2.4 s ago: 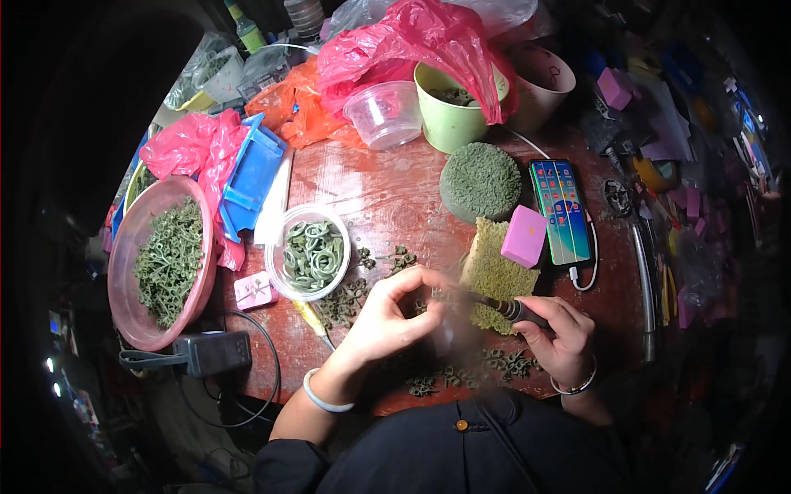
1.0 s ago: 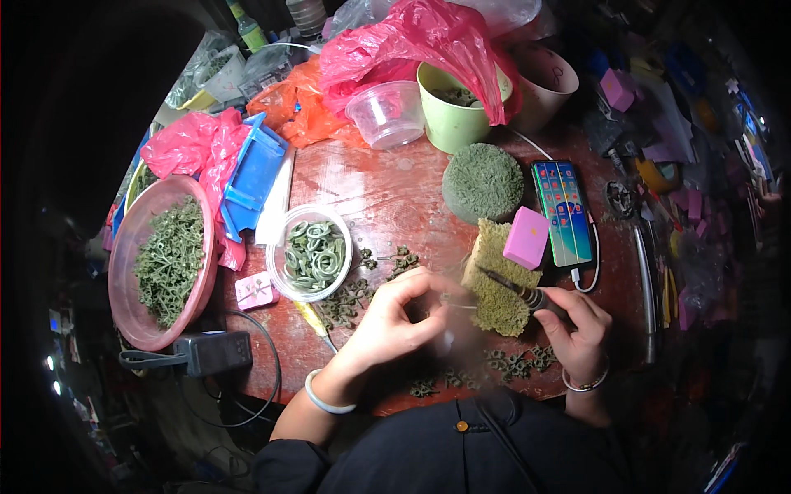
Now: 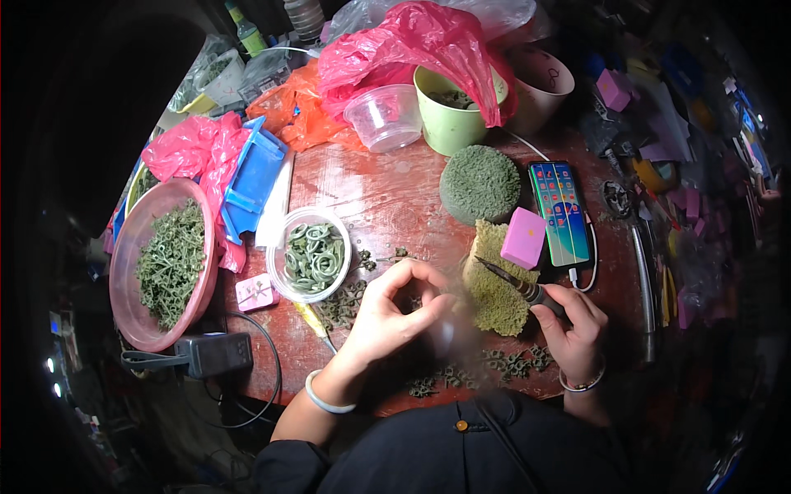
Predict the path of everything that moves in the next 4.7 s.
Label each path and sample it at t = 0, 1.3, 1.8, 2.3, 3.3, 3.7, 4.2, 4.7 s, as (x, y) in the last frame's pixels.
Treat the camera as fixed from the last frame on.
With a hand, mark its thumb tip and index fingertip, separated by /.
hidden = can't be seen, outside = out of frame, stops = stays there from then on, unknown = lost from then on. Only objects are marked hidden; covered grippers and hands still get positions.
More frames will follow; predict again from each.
soldering iron with dark handle: (533, 293) (529, 290) (537, 297) (535, 296) (516, 305) (511, 309) stops
small green branched ornament piece: (449, 296) hidden (433, 292) (432, 300) (439, 293) stops
left hand: (442, 303)/(439, 288) (429, 292)/(431, 278) (428, 293)/(424, 283) (420, 290)/(428, 281) (431, 296)/(436, 279) (436, 299)/(443, 283) stops
right hand: (532, 305)/(546, 286) (529, 302)/(543, 284) (540, 313)/(551, 295) (538, 311)/(550, 294) (513, 318)/(527, 294) (510, 323)/(522, 298) stops

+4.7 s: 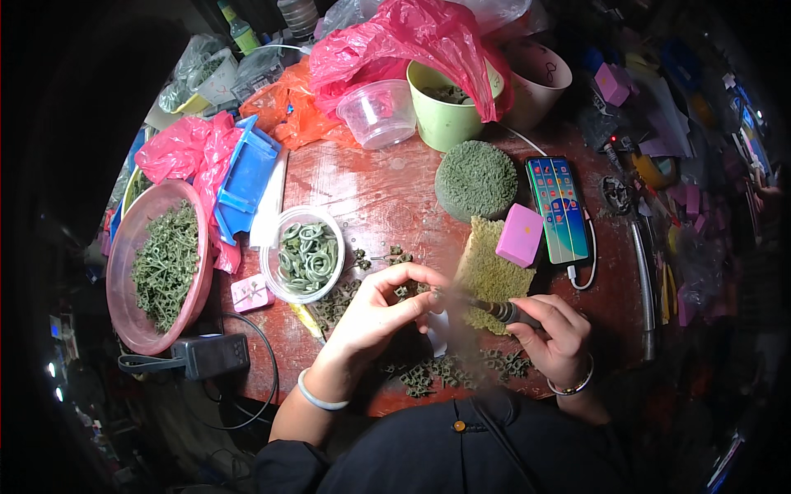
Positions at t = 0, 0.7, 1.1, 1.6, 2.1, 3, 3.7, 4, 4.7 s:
soldering iron with dark handle: (506, 312) (530, 285) (536, 289) (537, 292) (522, 299) (532, 291) (514, 306) (506, 311) (504, 311)
small green branched ornament piece: (436, 294) (416, 279) (420, 285) (414, 282) (421, 281) (430, 287) (428, 289) (434, 293) (436, 295)
left hand: (434, 299)/(441, 284) (400, 262)/(421, 263) (413, 282)/(424, 265) (413, 282)/(421, 265) (417, 281)/(425, 270) (435, 301)/(439, 281) (433, 295)/(430, 277) (438, 301)/(435, 284) (435, 305)/(437, 286)
right hand: (506, 325)/(518, 299) (530, 298)/(544, 282) (536, 303)/(550, 286) (536, 306)/(551, 290) (520, 312)/(536, 289) (530, 306)/(545, 285) (511, 319)/(523, 292) (506, 324)/(516, 298) (503, 326)/(515, 299)

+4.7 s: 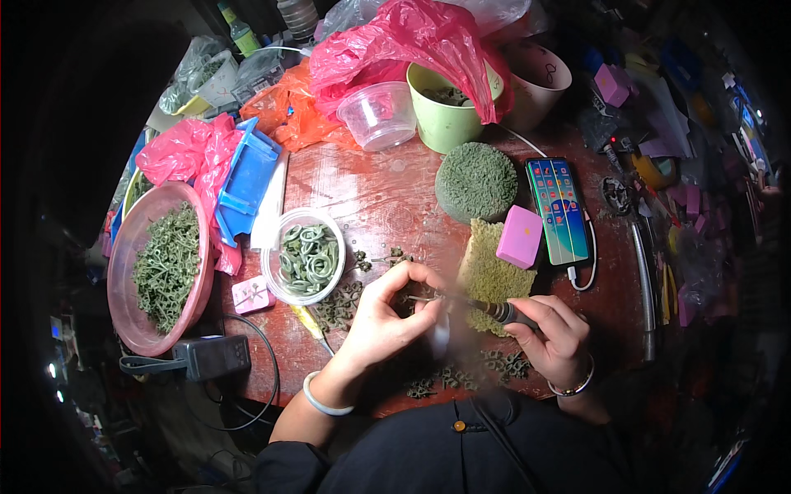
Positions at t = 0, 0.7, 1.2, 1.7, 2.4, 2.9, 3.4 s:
soldering iron with dark handle: (504, 312) (520, 301) (531, 294) (513, 308) stops

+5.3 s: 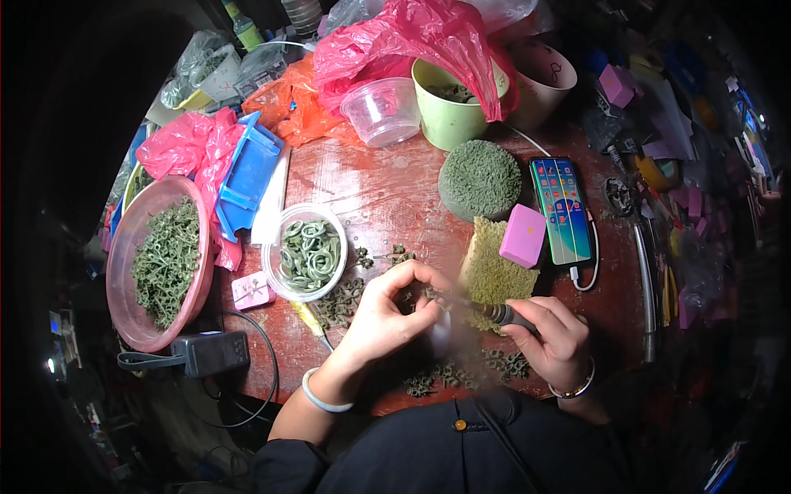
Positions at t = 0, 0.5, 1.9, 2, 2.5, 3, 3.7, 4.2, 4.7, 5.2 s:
soldering iron with dark handle: (502, 314) (501, 315) (490, 323) (482, 325) (494, 321) (496, 313) (520, 301) (530, 287) (538, 289) (471, 325)
small green branched ornament piece: hidden (436, 298) (456, 317) (456, 320) (458, 318) (452, 311) (423, 285) (422, 292) (421, 299) hidden
right hand: (502, 328)/(514, 303) (502, 329)/(513, 304) (482, 336)/(496, 319) (478, 337)/(489, 320) (485, 333)/(493, 318) (487, 330)/(497, 313) (514, 316)/(528, 291) (528, 300)/(543, 282) (526, 307)/(542, 291) (466, 341)/(470, 320)

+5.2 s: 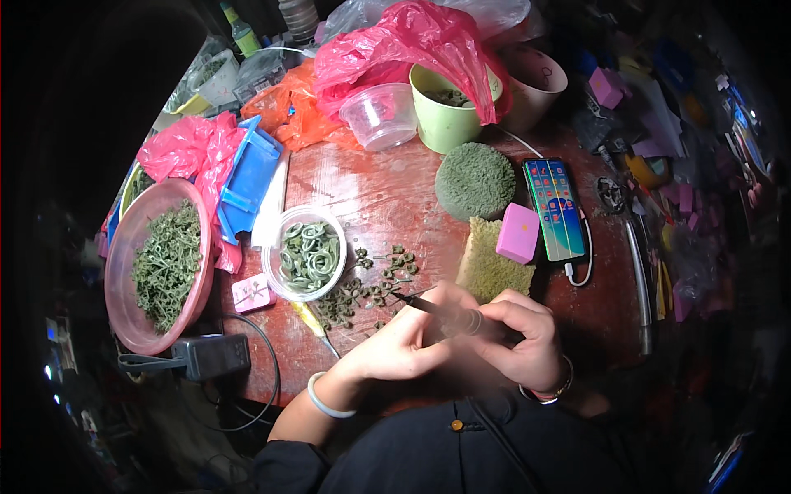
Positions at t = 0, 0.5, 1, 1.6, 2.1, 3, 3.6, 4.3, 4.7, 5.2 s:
soldering iron with dark handle: (471, 321) (460, 329) (476, 315) (538, 297) (536, 297) (514, 300) (515, 296) (506, 305) (506, 305) (513, 302)
left hand: (446, 348)/(472, 307) (453, 348)/(475, 312) (454, 348)/(469, 312) (410, 277)/(402, 253) (417, 275)/(411, 255) (438, 291)/(435, 271) (423, 287)/(428, 269) (428, 288)/(435, 272) stops
right hand: (466, 337)/(470, 315) (466, 340)/(468, 322) (471, 331)/(479, 310) (538, 312)/(554, 298) (534, 311)/(550, 296) (508, 313)/(520, 287) (510, 311)/(524, 285) (503, 319)/(515, 293) (504, 319)/(515, 292) (509, 315)/(521, 289)

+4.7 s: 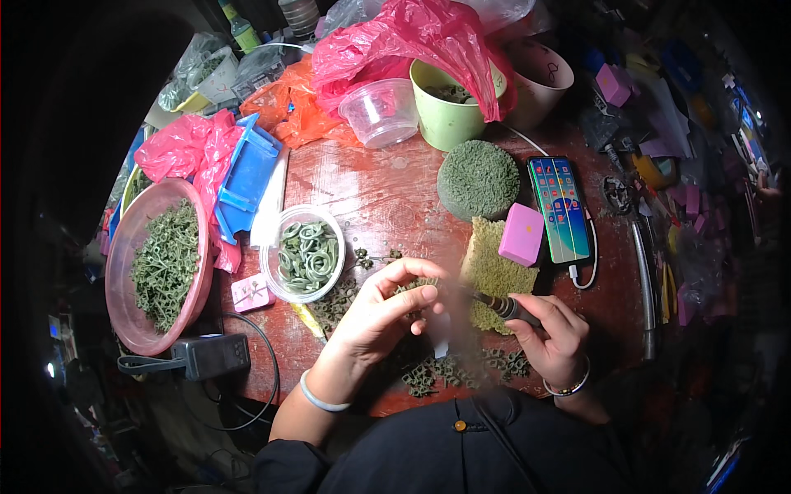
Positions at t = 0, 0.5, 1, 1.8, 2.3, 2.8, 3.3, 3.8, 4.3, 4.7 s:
soldering iron with dark handle: (508, 308) (515, 305) (532, 298) (516, 304) (507, 308) (505, 310) stops
left hand: (429, 291)/(436, 273) (427, 291)/(435, 273) (415, 279)/(432, 269) stops
right hand: (505, 322)/(517, 295) (510, 318)/(523, 292) (526, 313)/(540, 287) unknown

